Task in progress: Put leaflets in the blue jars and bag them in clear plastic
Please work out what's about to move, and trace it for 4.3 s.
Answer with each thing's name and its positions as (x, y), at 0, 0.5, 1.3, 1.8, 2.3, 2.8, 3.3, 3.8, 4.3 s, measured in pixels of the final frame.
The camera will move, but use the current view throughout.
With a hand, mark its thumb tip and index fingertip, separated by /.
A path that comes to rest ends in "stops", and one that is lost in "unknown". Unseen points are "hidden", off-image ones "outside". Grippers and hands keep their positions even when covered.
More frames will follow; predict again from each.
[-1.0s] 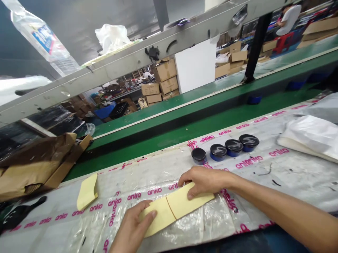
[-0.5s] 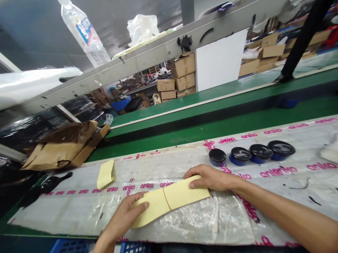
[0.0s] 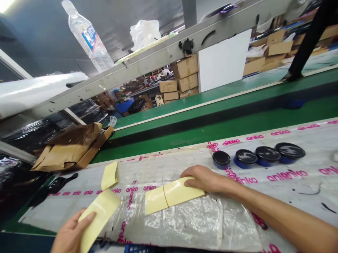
rubber-banded stack of yellow sticker sheets: (172, 195) (188, 191) stops
single yellow sticker sheet: (98, 218) (203, 175) (208, 188) (214, 202) (217, 201) (217, 195) (220, 201) (219, 199) (219, 194)
left hand: (105, 212)/(97, 212) (200, 186)/(189, 180) (209, 181)/(193, 168) (210, 179)/(202, 196) (217, 183)/(211, 198) (217, 186)/(213, 194) (218, 187)/(213, 194) (218, 188)/(215, 194) (217, 190)/(218, 195)
right hand: (187, 184)/(182, 182) (209, 169)/(207, 153) (214, 184)/(210, 184) (218, 184)/(219, 188) (225, 187)/(219, 186) (230, 188)/(223, 189) (230, 187)/(228, 191) (231, 190)/(223, 186) (238, 194)/(232, 194)

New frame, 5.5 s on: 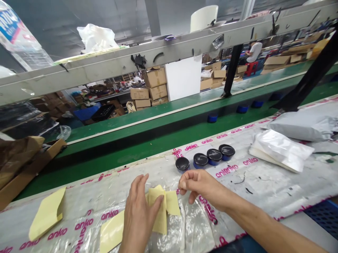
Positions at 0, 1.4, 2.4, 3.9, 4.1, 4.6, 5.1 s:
single yellow sticker sheet: (158, 209) (174, 214) hidden hidden hidden hidden hidden
left hand: (158, 192)/(149, 175) (170, 184)/(170, 189) (216, 154)/(207, 132) (228, 152)/(234, 128) (229, 153)/(234, 128) (230, 154)/(237, 129) (230, 156)/(237, 130)
right hand: (181, 186)/(181, 188) (175, 187)/(176, 190) (240, 142)/(239, 147) (240, 144)/(241, 148) (241, 146)/(241, 150) (242, 148)/(241, 151) (243, 150)/(241, 151)

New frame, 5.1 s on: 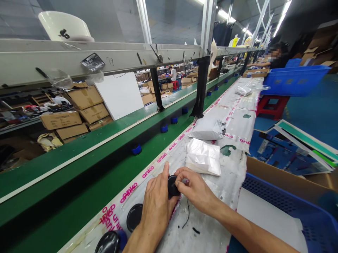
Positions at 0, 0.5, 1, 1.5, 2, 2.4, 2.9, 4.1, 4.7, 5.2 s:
left hand: (172, 194)/(167, 163) (172, 196)/(167, 164) (172, 197)/(166, 167) (171, 195)/(167, 167) (170, 196)/(167, 167) (170, 196)/(168, 167) (170, 196)/(169, 167) (168, 196)/(161, 162) (154, 218)/(154, 195) (155, 210)/(152, 190)
right hand: (181, 184)/(179, 188) (182, 186)/(180, 190) (181, 186)/(181, 191) (181, 187)/(181, 191) (181, 186)/(180, 191) (182, 187)/(180, 190) (177, 185)/(180, 191) (170, 192)/(169, 174) (154, 192)/(155, 190) (157, 193)/(159, 197)

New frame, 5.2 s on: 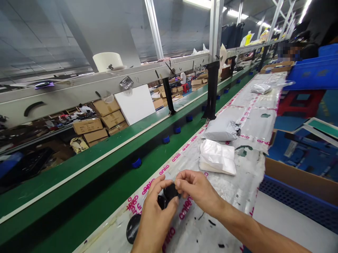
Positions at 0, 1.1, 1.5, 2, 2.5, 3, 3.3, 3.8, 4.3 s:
right hand: (175, 182)/(177, 186) (177, 186)/(182, 193) (177, 186)/(180, 193) (178, 187)/(180, 193) (177, 188)/(181, 194) (179, 188)/(180, 194) (179, 189)/(179, 195) (181, 191)/(179, 195) (176, 190)/(176, 184)

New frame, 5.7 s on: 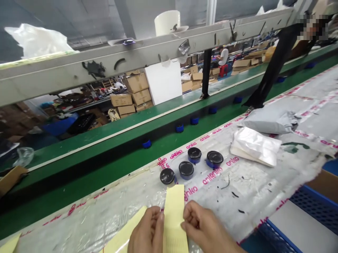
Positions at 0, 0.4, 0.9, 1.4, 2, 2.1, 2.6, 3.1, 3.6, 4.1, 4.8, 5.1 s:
single yellow sticker sheet: (174, 221) (172, 227) (166, 242) (171, 235) (174, 249) (175, 249) (177, 251) (178, 252) (165, 238) (155, 223) (144, 205) (144, 205)
left hand: (162, 213)/(161, 212) (162, 236)/(155, 210) (160, 230)/(150, 208) (164, 232)/(165, 221) (165, 231)/(168, 234) (165, 230)/(168, 234) (167, 229)/(172, 232) (168, 222)/(172, 226) (158, 216)/(157, 209) unknown
right hand: (183, 226)/(187, 223) (185, 211)/(187, 212) (177, 239)/(161, 232) (167, 231)/(163, 224) (173, 227)/(170, 231) (174, 227)/(171, 232) (179, 222)/(174, 230) (181, 221)/(175, 226) (187, 202)/(183, 207) (193, 170)/(192, 176) (195, 167)/(197, 173) (195, 169)/(193, 173)

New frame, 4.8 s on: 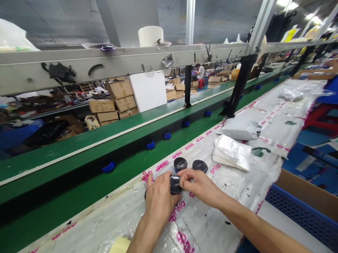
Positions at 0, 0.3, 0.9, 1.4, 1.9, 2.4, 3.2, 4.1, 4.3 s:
single yellow sticker sheet: (120, 246) (120, 246) (120, 246) (120, 246) (120, 246) (120, 246) (120, 246) (120, 246) outside
left hand: (174, 193)/(174, 176) (175, 193)/(174, 176) (175, 190)/(170, 171) (175, 190)/(171, 170) (176, 190)/(172, 170) (175, 190)/(173, 170) (175, 188)/(174, 170) (141, 207)/(134, 192) outside/(103, 235)
right hand: (182, 182)/(185, 189) (183, 184)/(181, 189) (183, 187)/(181, 190) (184, 186)/(182, 190) (183, 187)/(180, 189) (184, 187)/(180, 190) (177, 184)/(181, 186) (188, 186)/(186, 185) (165, 232)/(163, 229)

